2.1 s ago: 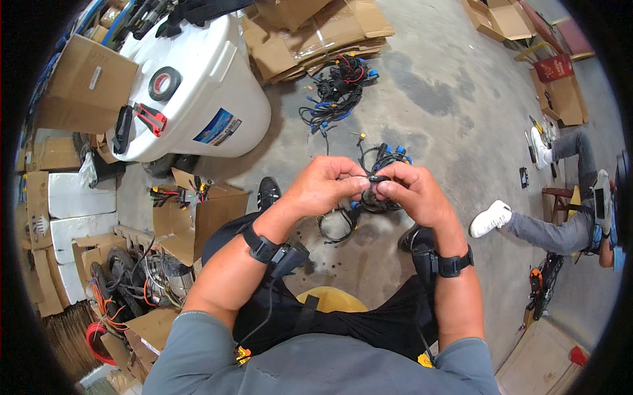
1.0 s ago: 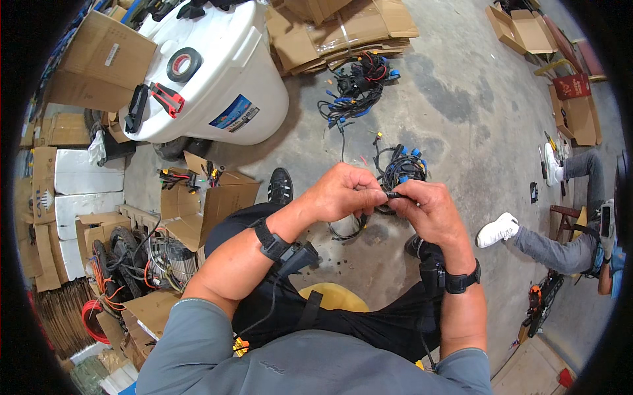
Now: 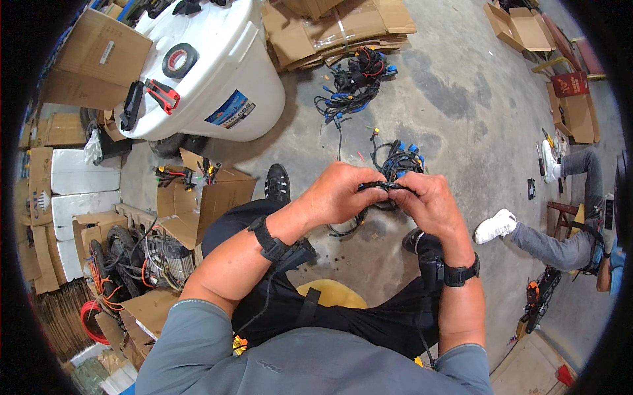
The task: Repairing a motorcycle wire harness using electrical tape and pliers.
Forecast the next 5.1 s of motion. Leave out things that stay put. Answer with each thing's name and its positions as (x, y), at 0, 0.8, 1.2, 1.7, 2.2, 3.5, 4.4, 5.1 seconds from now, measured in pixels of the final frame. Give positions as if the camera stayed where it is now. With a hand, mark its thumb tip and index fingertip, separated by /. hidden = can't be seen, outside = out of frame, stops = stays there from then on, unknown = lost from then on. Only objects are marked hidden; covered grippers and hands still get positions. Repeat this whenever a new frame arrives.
black cable with small blue connectors: (386, 185) (389, 198) (387, 208) (385, 190) (384, 160) (327, 145) (312, 146) (314, 184)
black harness with large blue plug and yellow connector: (344, 226) (344, 226) (344, 226) (344, 226) (344, 226) (344, 226) (355, 218) (358, 215)
left hand: (383, 193)/(381, 188) (381, 197)/(379, 208) (380, 210)/(376, 215) (373, 177)/(372, 198) (360, 145)/(372, 166) (317, 153)/(320, 159) (305, 159)/(309, 160) (305, 198)/(305, 197)
right hand: (395, 195)/(399, 192) (396, 202)/(397, 202) (393, 212)/(393, 211) (390, 210)/(392, 201) (403, 176)/(405, 182) (368, 229)/(374, 224) (369, 226)/(371, 223) (358, 223)/(362, 217)

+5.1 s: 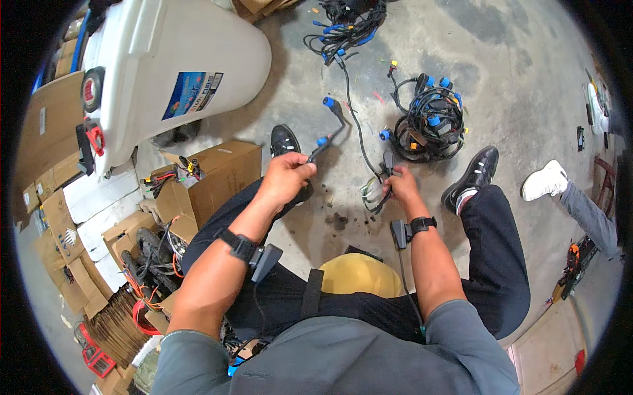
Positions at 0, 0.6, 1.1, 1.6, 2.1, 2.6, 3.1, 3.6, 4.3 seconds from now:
black cable with small blue connectors: (321, 147) (371, 214) (389, 260) stops
black harness with large blue plug and yellow connector: (379, 187) (447, 358) (466, 379) outside outside outside (394, 362) (360, 381) (351, 391)
left hand: (312, 168)/(313, 166) (361, 198)/(361, 184) (385, 139)/(398, 132) (398, 138)/(406, 124) (411, 137)/(415, 121) (392, 119)/(399, 119) (388, 114)/(394, 126) (385, 120)/(398, 120) (378, 135)/(395, 125)
right hand: (388, 178)/(392, 169) (465, 153)/(454, 137) (519, 123)/(498, 93) (529, 114)/(498, 79) (515, 116)/(485, 89) (469, 129)/(444, 95) (472, 133)/(450, 95) (443, 182)/(427, 151) (405, 213)/(402, 141)

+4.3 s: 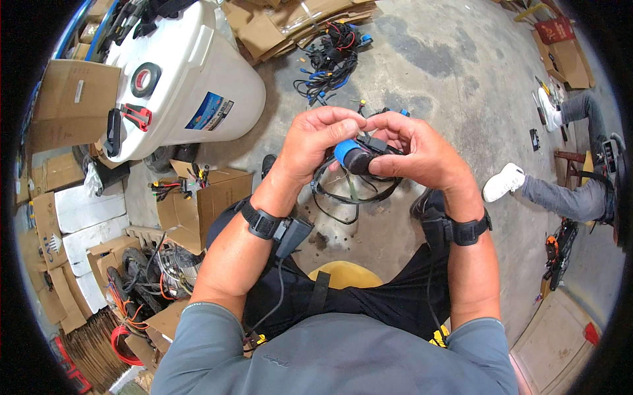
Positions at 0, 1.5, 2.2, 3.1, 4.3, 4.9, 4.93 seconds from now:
black harness with large blue plug and yellow connector: (358, 163) (358, 144) (369, 129) (357, 136) (345, 119) (336, 99) (337, 99)
left hand: (351, 125)/(360, 123) (338, 117)/(332, 98) (328, 105)/(322, 88) (350, 112)/(345, 100) (317, 87)/(315, 79) (286, 80)/(303, 75) (285, 79)/(302, 74)
right hand: (372, 168)/(365, 131) (382, 122)/(371, 118) (414, 100)/(412, 77) (373, 133)/(371, 125) (370, 153)/(369, 144) (363, 150)/(369, 133) (365, 147)/(369, 130)

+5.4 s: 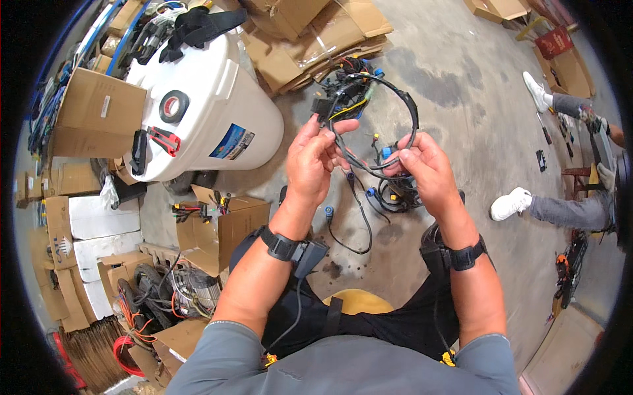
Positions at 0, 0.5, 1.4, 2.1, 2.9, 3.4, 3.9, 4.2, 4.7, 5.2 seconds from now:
black harness with large blue plug and yellow connector: (371, 121) (377, 132) (385, 157) (378, 164) (368, 162) (372, 170) (381, 175) (387, 173) (387, 180) (365, 157)
left hand: (329, 132)/(333, 111) (342, 137)/(343, 119) (355, 150)/(363, 137) (351, 140)/(350, 132) (344, 134)/(343, 129) (351, 147)/(351, 132) (391, 182)/(385, 191) (390, 211)/(387, 209) (395, 240)/(388, 235) (358, 145)/(380, 167)
right hand: (403, 151)/(398, 147) (411, 163)/(414, 149) (410, 153)/(415, 140) (411, 155)/(400, 172) (398, 154)/(385, 151) (396, 164)/(385, 157) (401, 157)/(401, 150) (407, 153)/(408, 145) (404, 159)/(404, 153) (393, 164)/(397, 151)

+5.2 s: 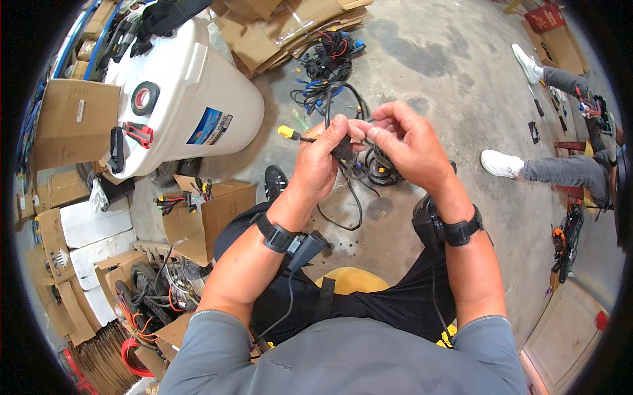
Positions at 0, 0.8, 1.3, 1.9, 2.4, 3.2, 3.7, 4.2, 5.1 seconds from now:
black harness with large blue plug and yellow connector: (343, 128) (346, 128) (384, 152) (387, 137) (402, 137) (359, 131) (356, 127) (358, 125) (368, 128)
left hand: (333, 116)/(360, 138) (334, 120)/(323, 87) (263, 90)/(265, 75) (371, 153)/(371, 147) (371, 155)/(379, 159) (353, 141)/(369, 123) (349, 135)/(363, 122) (351, 133)/(360, 123) (355, 139)/(366, 128)
right hand: (374, 134)/(378, 120) (377, 125)/(371, 113) (422, 104)/(416, 102) (424, 91)/(412, 81) (494, 85)/(478, 80) (384, 140)/(381, 127) (392, 138)/(385, 133) (389, 145)/(382, 139) (377, 145)/(372, 142)

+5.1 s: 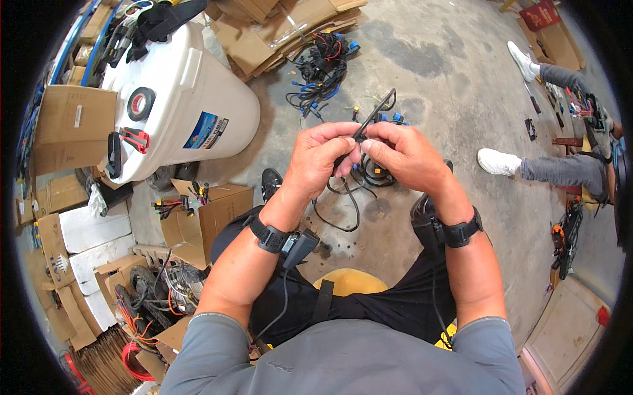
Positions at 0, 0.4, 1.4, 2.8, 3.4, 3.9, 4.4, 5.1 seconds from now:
black harness with large blue plug and yellow connector: (362, 129) (351, 127) (349, 124) (370, 140) (371, 130) (368, 128) (360, 114) (360, 115)
left hand: (350, 141)/(360, 130) (344, 131)/(349, 124) (342, 127)/(344, 117) (357, 157)/(365, 140) (354, 150)/(361, 130) (351, 149)/(355, 120) (340, 131)/(337, 106) (344, 133)/(347, 117)
right hand: (371, 146)/(366, 143) (369, 146)/(369, 149) (363, 174)/(369, 170) (393, 120)/(390, 123) (400, 109)/(395, 113) (400, 109)/(395, 111) (396, 109)/(391, 112) (395, 105)/(390, 106)

